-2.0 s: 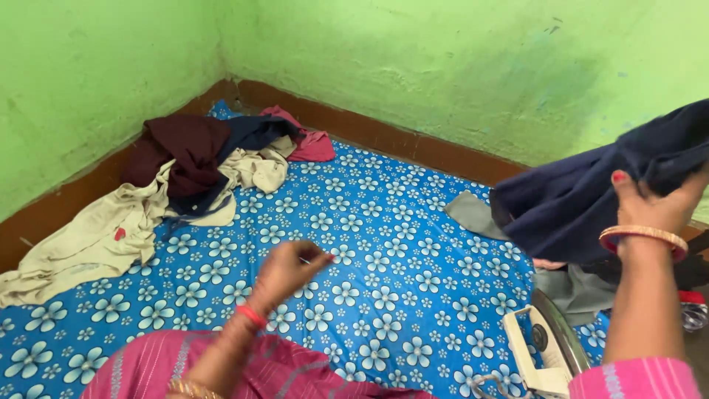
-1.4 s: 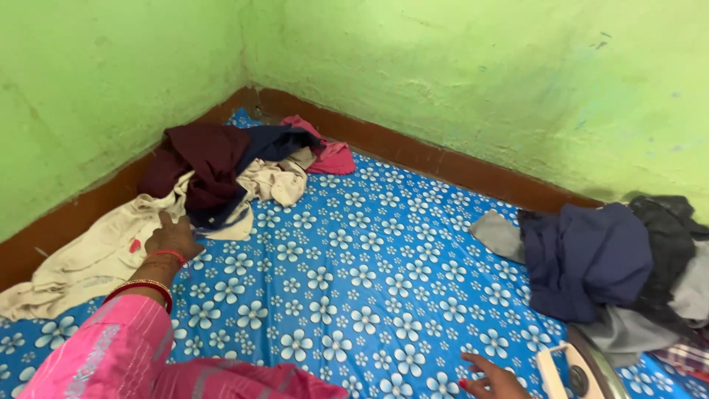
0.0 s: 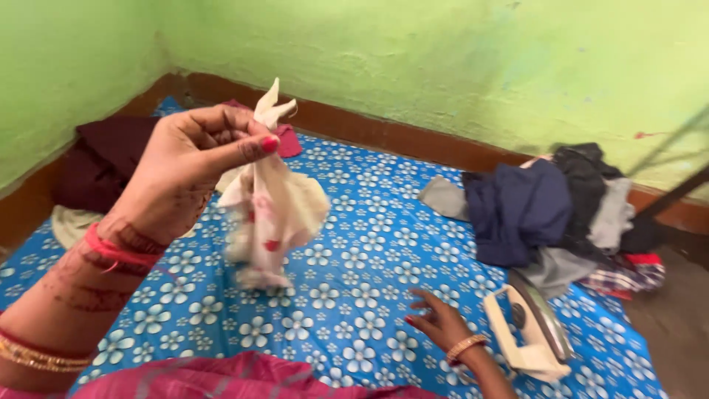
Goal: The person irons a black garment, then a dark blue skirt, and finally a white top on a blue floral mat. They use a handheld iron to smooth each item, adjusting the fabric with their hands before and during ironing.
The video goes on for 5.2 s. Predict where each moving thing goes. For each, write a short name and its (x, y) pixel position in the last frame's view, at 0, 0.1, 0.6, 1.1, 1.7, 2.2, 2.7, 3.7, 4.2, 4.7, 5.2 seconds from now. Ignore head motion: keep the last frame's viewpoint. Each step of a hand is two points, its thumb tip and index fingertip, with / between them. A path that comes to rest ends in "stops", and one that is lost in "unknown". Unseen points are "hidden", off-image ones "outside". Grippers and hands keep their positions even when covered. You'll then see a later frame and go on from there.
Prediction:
white top with red dots: (271, 205) (342, 224) (411, 311) (401, 311) (421, 309) (424, 348) (417, 333) (451, 270) (404, 201) (387, 262) (385, 271)
left hand: (259, 147)/(263, 138) (278, 147)/(282, 139) (328, 311)/(320, 295) (341, 327)/(342, 300) (376, 335)/(372, 327) (369, 337)/(366, 305) (355, 319)/(360, 306) (322, 221)/(331, 212) (315, 117)/(328, 108) (307, 295)/(317, 288) (306, 303)/(312, 303)
right hand: (408, 320)/(414, 289) (408, 319)/(426, 274) (420, 354)/(430, 348) (413, 394)/(416, 381) (379, 359)/(377, 312) (404, 334)/(426, 342) (448, 303)/(458, 296) (545, 258)/(559, 241) (497, 156)/(501, 149) (445, 318)/(446, 305) (443, 321)/(446, 316)

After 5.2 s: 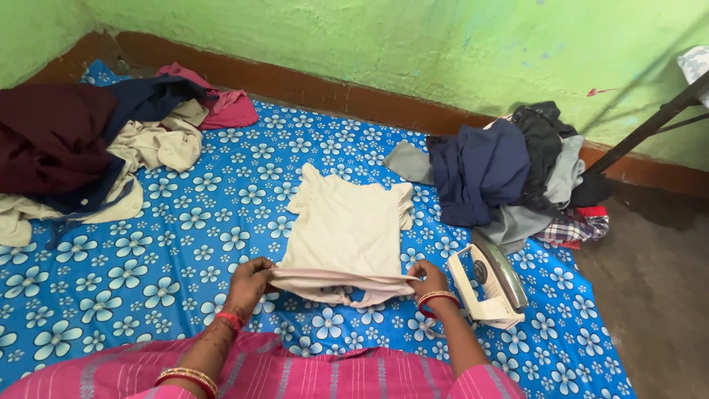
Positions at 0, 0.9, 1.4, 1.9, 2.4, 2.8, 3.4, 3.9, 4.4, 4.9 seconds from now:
white top with red dots: (347, 237) (351, 247) (351, 258) (349, 258) (353, 247) (351, 256) (353, 259) (352, 259) (355, 262) (343, 237)
left hand: (269, 275)/(276, 274) (280, 295)/(281, 296) (288, 315)/(275, 308) (320, 320)/(327, 310) (323, 302)/(322, 288) (316, 318)/(311, 314) (296, 327)/(298, 317) (283, 318)/(286, 313) (302, 316)/(295, 305) (337, 296)/(323, 258)
right hand: (408, 282)/(411, 277) (410, 305)/(413, 295) (449, 286)/(454, 280) (441, 285)/(448, 281) (365, 328)/(368, 319) (393, 344)/(396, 335) (410, 316)/(402, 309) (412, 323)/(401, 322) (417, 298)/(418, 298) (465, 291)/(473, 288)

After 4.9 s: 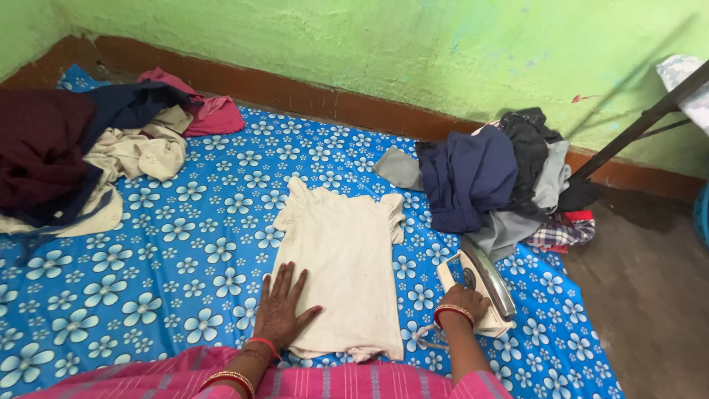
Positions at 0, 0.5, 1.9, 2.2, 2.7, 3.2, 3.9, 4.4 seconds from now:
cream electric iron: (477, 287) (459, 258) (343, 251) (344, 243) (349, 237) (348, 233) (358, 251) (359, 252)
right hand: (452, 298)/(460, 295) (460, 258)/(465, 259) (352, 256)/(356, 224) (350, 246)/(358, 216) (353, 238)/(361, 209) (354, 235)/(364, 207) (369, 255)/(380, 226) (371, 254)/(383, 227)

